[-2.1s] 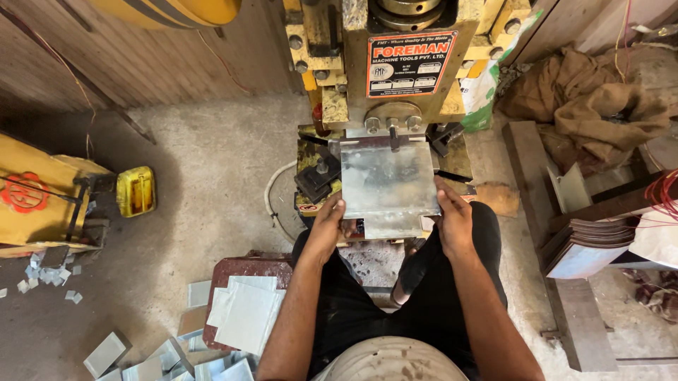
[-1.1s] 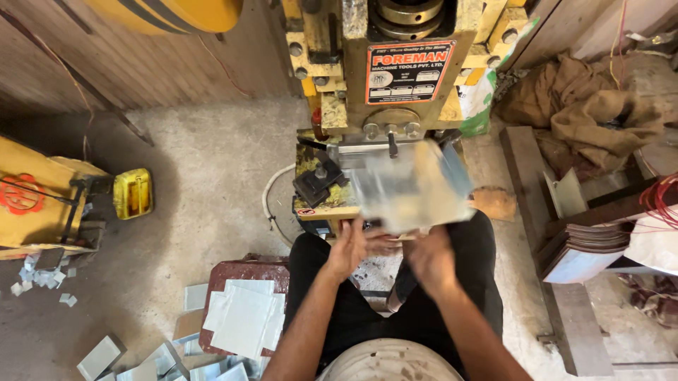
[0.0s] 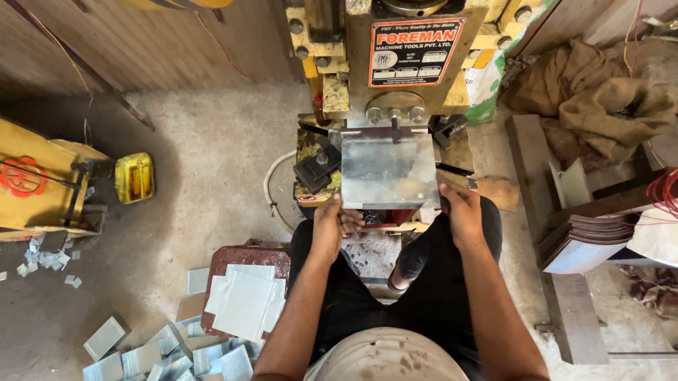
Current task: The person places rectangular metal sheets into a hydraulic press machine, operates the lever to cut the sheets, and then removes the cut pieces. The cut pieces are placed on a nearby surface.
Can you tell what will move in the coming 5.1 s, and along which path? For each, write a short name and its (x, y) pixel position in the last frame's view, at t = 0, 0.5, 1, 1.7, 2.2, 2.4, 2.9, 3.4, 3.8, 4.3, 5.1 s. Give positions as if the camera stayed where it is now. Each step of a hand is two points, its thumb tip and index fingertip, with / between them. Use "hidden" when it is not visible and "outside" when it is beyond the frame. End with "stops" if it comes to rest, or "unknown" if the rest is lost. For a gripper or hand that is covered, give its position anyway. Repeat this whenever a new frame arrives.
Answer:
galvanized metal sheet with flaps: (389, 171) (389, 162) (383, 160) (385, 162) (393, 154) (395, 168) (392, 175) (390, 152) (392, 154) (396, 147) (382, 194)
left hand: (336, 196)/(350, 196) (338, 191)/(371, 198) (349, 195)/(351, 183) (370, 246)/(388, 237) (403, 164)/(409, 188) (398, 188)/(403, 210) (342, 200)/(350, 181) (358, 183)/(345, 162) (359, 183)/(337, 162) (358, 175)/(332, 172) (322, 214)/(337, 228)
right hand: (443, 186)/(437, 191) (442, 157)/(430, 162) (395, 200)/(388, 201) (399, 198)/(394, 203) (443, 196)/(425, 193) (463, 193)/(436, 193) (429, 200)/(444, 169) (417, 180)/(430, 155) (417, 182)/(437, 155) (419, 179)/(452, 151) (416, 215)/(437, 195)

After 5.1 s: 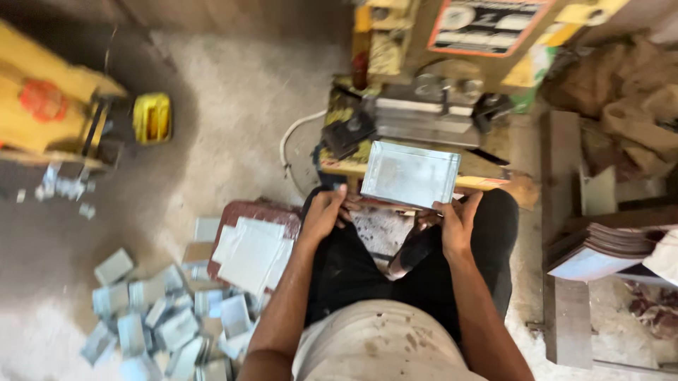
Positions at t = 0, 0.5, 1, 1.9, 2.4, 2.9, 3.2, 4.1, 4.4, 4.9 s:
galvanized metal sheet with flaps: (410, 175) (273, 246) (169, 306) stops
galvanized metal sheet with flaps: (252, 256) (252, 256) (252, 256) (315, 192) (422, 161) (421, 154) (429, 138) (462, 161) (408, 162) (426, 160)
left hand: (344, 186)/(355, 202) (266, 266)/(274, 273) (245, 286)/(246, 293) (283, 209)/(289, 209) (383, 173)/(385, 167) (369, 162)/(380, 159) (354, 150)/(380, 156) (378, 174)/(414, 174) (397, 191)/(398, 175) (386, 184)/(387, 179)
right hand: (439, 202)/(464, 186) (356, 219)/(347, 223) (351, 222)/(344, 225) (403, 230)/(396, 205) (464, 191)/(471, 172) (477, 169)/(470, 158) (503, 167)/(487, 154) (483, 194)/(479, 184) (472, 232)/(455, 230) (468, 188)/(479, 168)

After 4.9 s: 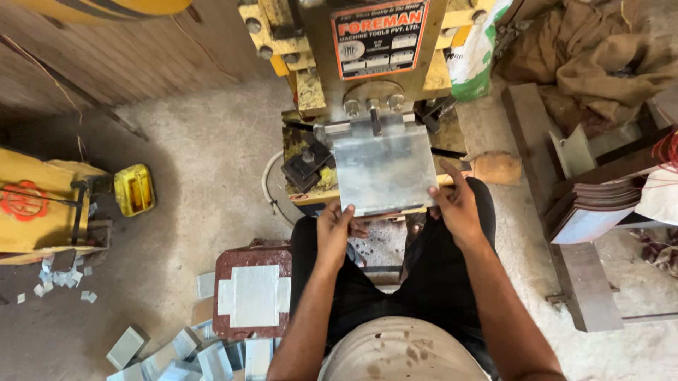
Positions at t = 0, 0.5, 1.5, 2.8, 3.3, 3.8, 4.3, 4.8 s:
galvanized metal sheet with flaps: (386, 169) (379, 160) (399, 154) (372, 148) (390, 198) (385, 153) (356, 162) (361, 151)
left hand: (351, 204)/(352, 198) (323, 186)/(343, 181) (344, 190)/(357, 181) (377, 163)/(385, 167) (352, 200)/(366, 198) (365, 217)/(345, 180) (353, 188)/(320, 162) (357, 210)/(319, 180)
right hand: (430, 188)/(436, 166) (439, 160)/(427, 163) (416, 185)/(425, 172) (409, 187)/(396, 193) (452, 178)/(422, 168) (417, 173)/(431, 161) (394, 197)/(407, 170) (404, 188)/(412, 166)

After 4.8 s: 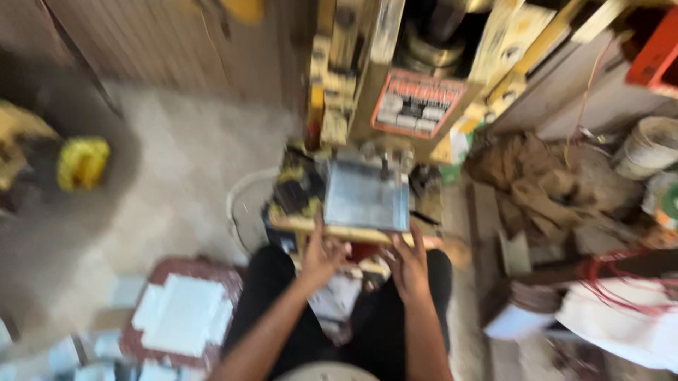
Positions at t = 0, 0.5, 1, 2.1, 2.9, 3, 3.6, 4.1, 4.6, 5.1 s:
galvanized metal sheet with flaps: (367, 197) (361, 184) (369, 192) (372, 195) (279, 270) (239, 287) outside stops
galvanized metal sheet with flaps: (182, 314) (182, 314) (182, 314) (182, 314) (182, 314) (182, 314) (182, 314) (182, 314) (182, 314) (142, 328)
left hand: (347, 250)/(317, 213) (341, 228)/(311, 194) (335, 216)/(329, 196) (338, 216)/(325, 189) (244, 283)/(245, 294) (212, 315)/(219, 323) (196, 340)/(200, 344) (204, 342)/(202, 362) (202, 319)/(169, 330) (199, 338)/(182, 349)
right hand: (398, 240)/(407, 222) (394, 218)/(400, 204) (393, 223)/(408, 206) (402, 215)/(406, 205) (317, 283)/(311, 267) (313, 283)/(306, 279) (315, 278)/(309, 277) (337, 273)/(331, 273) (331, 275)/(325, 274) (327, 269)/(322, 268)

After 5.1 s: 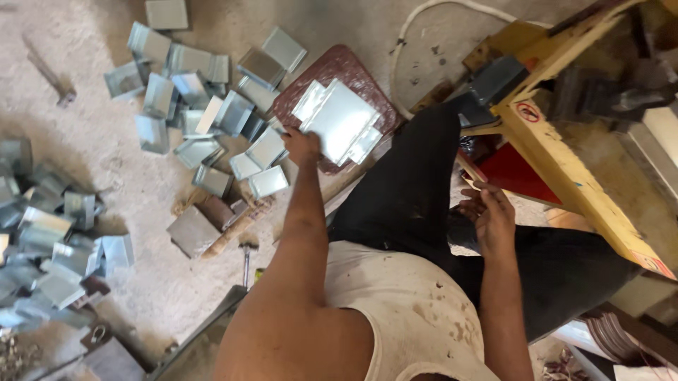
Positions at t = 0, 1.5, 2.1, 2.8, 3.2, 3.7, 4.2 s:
galvanized metal sheet with flaps: (337, 122) (350, 136) (524, 139) (652, 245) (676, 233) (660, 222) outside
left hand: (311, 135)/(293, 130) (330, 148)/(323, 138) (428, 77)/(411, 89) (564, 161)/(561, 162) (553, 180)/(558, 171) (546, 146)/(550, 163) (562, 142)/(568, 167)
right hand: (485, 191)/(476, 184) (485, 194)/(474, 186) (496, 220)/(521, 198) (587, 264)/(606, 246) (614, 259)/(635, 244) (640, 261)/(641, 239) (669, 277)/(656, 243)

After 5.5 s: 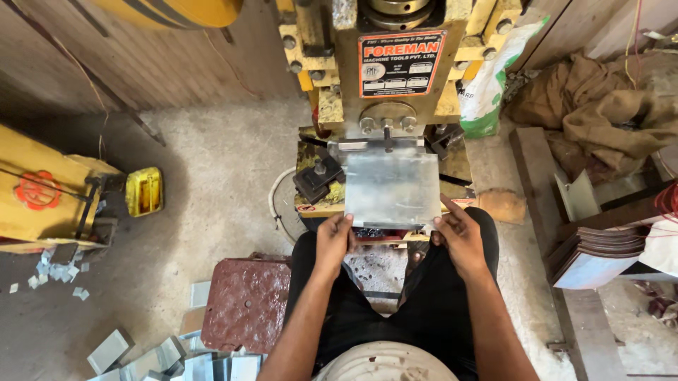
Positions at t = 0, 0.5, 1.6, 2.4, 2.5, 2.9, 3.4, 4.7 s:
galvanized metal sheet with flaps: (392, 188) (387, 186) (380, 177) (391, 183) (391, 161) (390, 169) (388, 207) (388, 171)
left hand: (351, 214)/(359, 219) (332, 208)/(348, 214) (348, 206)/(348, 194) (368, 253)/(379, 251) (375, 238)/(383, 237) (397, 187)/(405, 204) (324, 203)/(358, 205) (355, 202)/(345, 179)
right hand: (435, 221)/(440, 197) (443, 200)/(433, 194) (396, 212)/(392, 210) (406, 214)/(406, 213) (408, 216)/(410, 208) (451, 213)/(425, 211) (424, 211)/(431, 191) (409, 199)/(428, 173)

